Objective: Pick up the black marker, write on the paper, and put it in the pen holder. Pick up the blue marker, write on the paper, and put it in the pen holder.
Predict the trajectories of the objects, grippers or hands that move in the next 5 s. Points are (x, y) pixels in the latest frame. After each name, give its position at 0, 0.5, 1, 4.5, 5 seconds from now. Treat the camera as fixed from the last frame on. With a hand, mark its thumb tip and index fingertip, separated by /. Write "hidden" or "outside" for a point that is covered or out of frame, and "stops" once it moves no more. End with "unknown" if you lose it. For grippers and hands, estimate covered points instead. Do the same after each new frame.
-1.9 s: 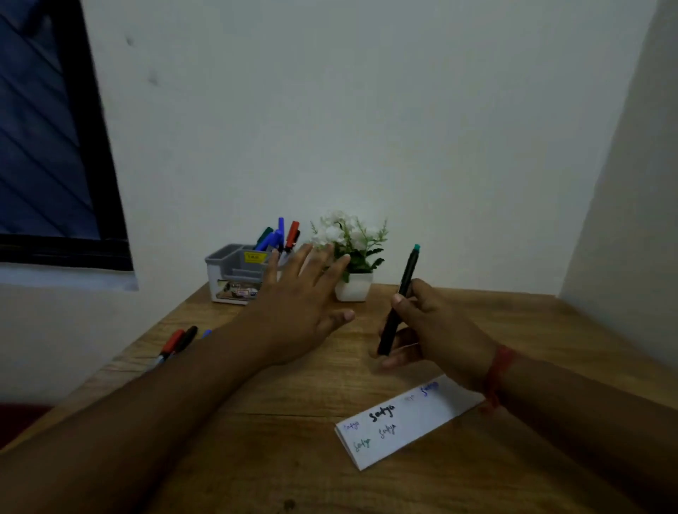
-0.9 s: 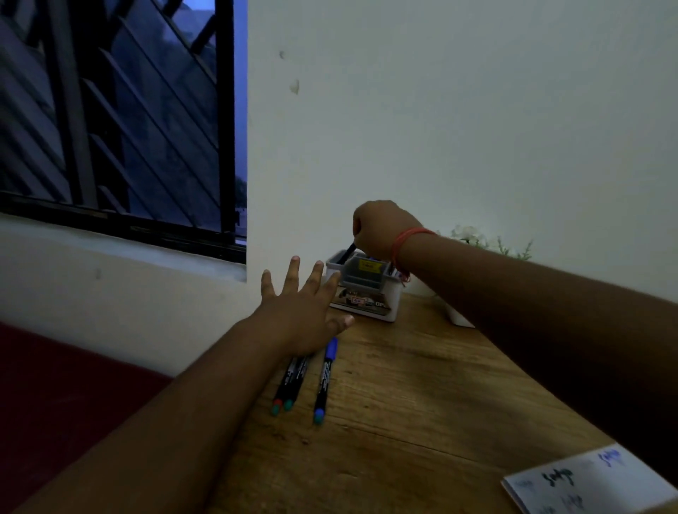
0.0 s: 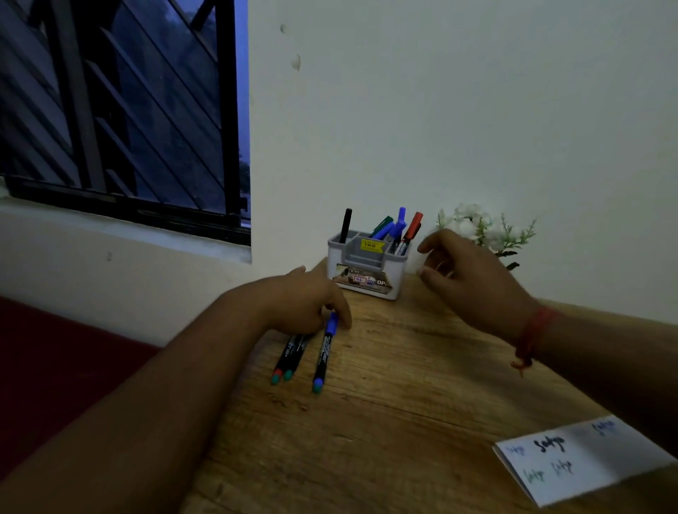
blue marker with black barrel: (324, 353) (429, 331) (637, 377) outside outside
blue marker cap: (332, 324) (391, 322) (563, 358) (553, 393) (553, 393)
left hand: (320, 320)/(353, 325) (390, 324)/(405, 321) (549, 360)/(565, 353) unknown
right hand: (421, 267)/(418, 250) (502, 355)/(493, 326) (588, 368)/(588, 364) (591, 440)/(613, 443) (597, 445)/(618, 447)

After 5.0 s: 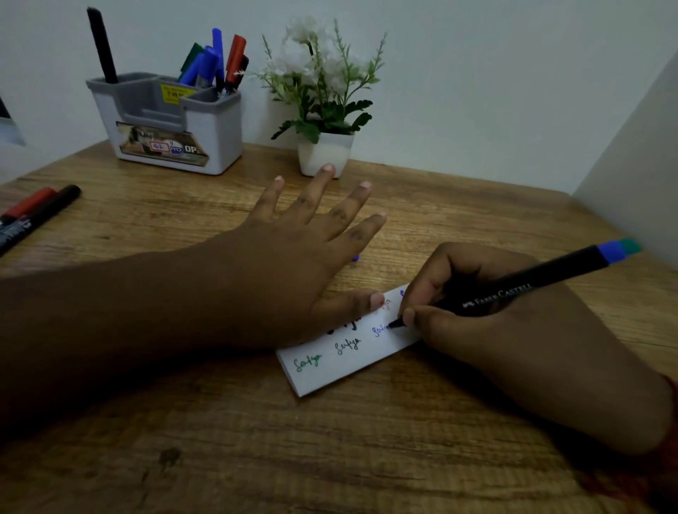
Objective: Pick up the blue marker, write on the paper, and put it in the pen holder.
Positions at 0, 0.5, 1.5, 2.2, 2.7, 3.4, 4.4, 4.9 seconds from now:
blue marker with black barrel: (516, 285) (517, 281) (513, 251) (511, 253) (491, 260) (464, 203) (129, 50) (109, 39)
blue marker cap: (356, 259) (356, 259) (336, 253) (367, 231) (388, 241) (383, 200) (180, 58) (109, 9)
right hand: (395, 310)/(412, 309) (408, 311)/(414, 310) (445, 247)/(427, 229) (448, 247)/(428, 236) (424, 259)/(433, 243) (425, 182)/(410, 199) (140, 25)/(157, 35) (120, 7)/outside

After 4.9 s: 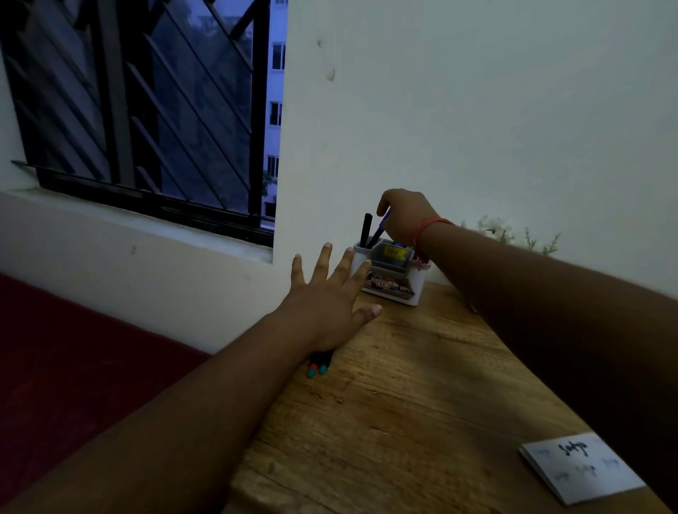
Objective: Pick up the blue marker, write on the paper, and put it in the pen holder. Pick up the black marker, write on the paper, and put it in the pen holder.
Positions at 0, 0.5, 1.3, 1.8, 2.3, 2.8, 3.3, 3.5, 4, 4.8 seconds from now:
blue marker with black barrel: (379, 230) (370, 240) stops
black marker with teal end: (326, 359) (326, 359) (377, 345) (499, 330) outside (659, 388) outside outside outside outside
blue marker cap: (387, 217) (370, 239) stops
black marker cap: hidden hidden (350, 321) (453, 328) (600, 369) (587, 378) (544, 369) (545, 370) (575, 389) (575, 389)
left hand: (378, 304)/(368, 257) (354, 303)/(359, 274) (354, 330)/(367, 324) (450, 330)/(461, 325) (587, 371)/(597, 362) (569, 374)/(599, 387) (538, 368)/(552, 368) (552, 380)/(553, 362) (600, 399)/(571, 350) (612, 432)/(591, 354)
right hand: (396, 218)/(384, 209) (418, 226)/(409, 214) (445, 297)/(437, 281) (479, 346)/(476, 323) (626, 369)/(625, 367) (613, 379)/(618, 381) outside outside/(667, 357) (644, 378)/(641, 371) (642, 452)/(657, 449)

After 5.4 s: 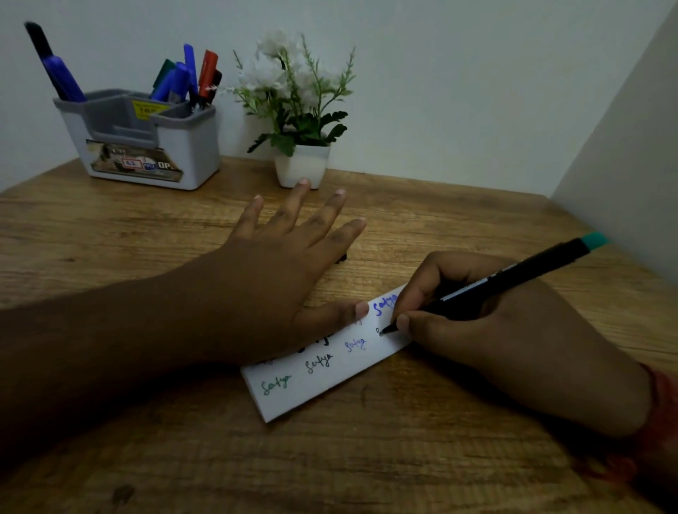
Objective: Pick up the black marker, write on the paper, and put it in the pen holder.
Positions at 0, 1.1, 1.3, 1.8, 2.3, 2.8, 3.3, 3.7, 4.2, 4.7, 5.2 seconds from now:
black marker with teal end: (496, 284) (504, 278) (508, 281) (503, 274) (557, 241) (515, 273) (510, 275) (476, 283) (467, 278) (450, 158) (191, 70)
black marker cap: (343, 258) (343, 258) (343, 258) (343, 258) (343, 258) (325, 258) (357, 254) (363, 261) (379, 274) (391, 205) (249, 122)
left hand: (365, 304)/(367, 209) (365, 305)/(366, 209) (365, 306)/(367, 209) (364, 304)/(368, 209) (347, 256)/(359, 185) (331, 258)/(341, 247) (354, 260)/(365, 249) (359, 267)/(370, 256) (367, 274)/(372, 278) (334, 211)/(333, 119) (83, 180)/(77, 76)
right hand: (395, 320)/(401, 320) (404, 309)/(411, 315) (406, 318)/(412, 319) (407, 307)/(414, 312) (447, 244)/(447, 253) (430, 267)/(422, 248) (428, 273)/(421, 253) (417, 292)/(421, 265) (422, 280)/(428, 280) (453, 129)/(426, 153) (204, 115)/(214, 108)

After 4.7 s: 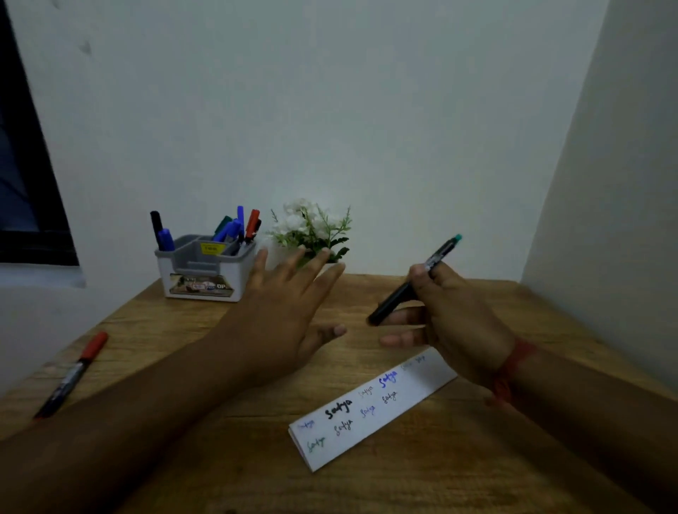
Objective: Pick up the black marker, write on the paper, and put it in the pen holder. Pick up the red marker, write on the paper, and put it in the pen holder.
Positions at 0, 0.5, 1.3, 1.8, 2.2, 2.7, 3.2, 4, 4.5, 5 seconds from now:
black marker with teal end: (415, 280) (251, 233) (175, 214) (174, 235) stops
red marker with black barrel: (72, 376) (72, 376) (72, 376) (72, 376) (82, 389) (187, 335) (373, 319) (474, 316) (461, 319) (476, 346)
black marker cap: (381, 312) (288, 263) (176, 206) (173, 232) stops
red marker cap: (94, 347) hidden hidden hidden (80, 353) (140, 333) (322, 324) (359, 330) (361, 355) (361, 355)
left hand: (346, 320)/(340, 260) (194, 312)/(190, 249) (138, 317)/(129, 268) (118, 323)/(130, 284) (59, 357)/(109, 349) (141, 333)/(156, 328) (319, 323)/(327, 314) (352, 333)/(359, 329) (369, 331)/(368, 309) (385, 363)/(383, 299)
right hand: (413, 264)/(400, 276) (257, 258)/(263, 252) (177, 218)/(169, 191) (184, 207)/(186, 187) (167, 277)/(166, 258) (221, 343)/(190, 319) (340, 327)/(334, 316) (430, 314)/(435, 316) (415, 323)/(410, 317) (420, 368)/(418, 367)

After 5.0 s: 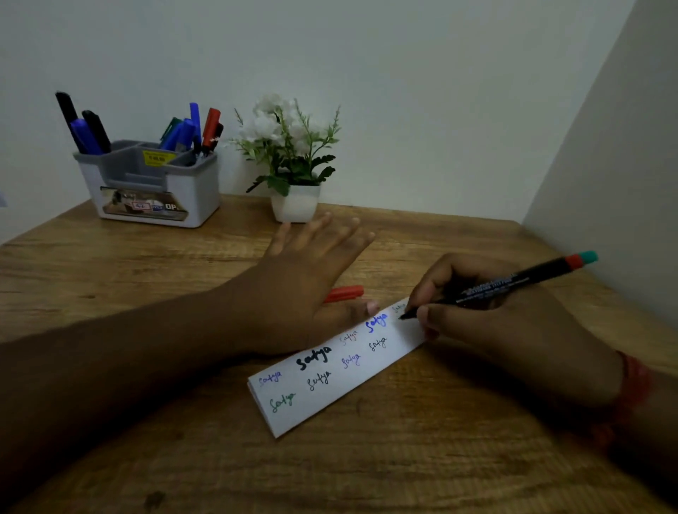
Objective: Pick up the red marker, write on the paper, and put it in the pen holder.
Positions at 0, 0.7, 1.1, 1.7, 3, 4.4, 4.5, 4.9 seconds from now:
red marker with black barrel: (501, 285) (477, 297) (477, 296) (478, 290) (483, 286) (502, 285) (501, 287) (481, 293)
red marker cap: (344, 294) (344, 294) (344, 294) (344, 294) (344, 294) (359, 276) (361, 276) (372, 285)
left hand: (376, 304)/(376, 228) (375, 317)/(378, 231) (376, 317)/(378, 232) (376, 318)/(379, 232) (376, 319)/(380, 232) (358, 279)/(374, 265) (360, 279)/(375, 264) (372, 288)/(385, 276)
right hand: (420, 311)/(419, 311) (405, 324)/(410, 325) (405, 328)/(411, 330) (407, 317)/(413, 319) (414, 314)/(417, 317) (428, 288)/(423, 274) (426, 289)/(423, 273) (420, 304)/(421, 284)

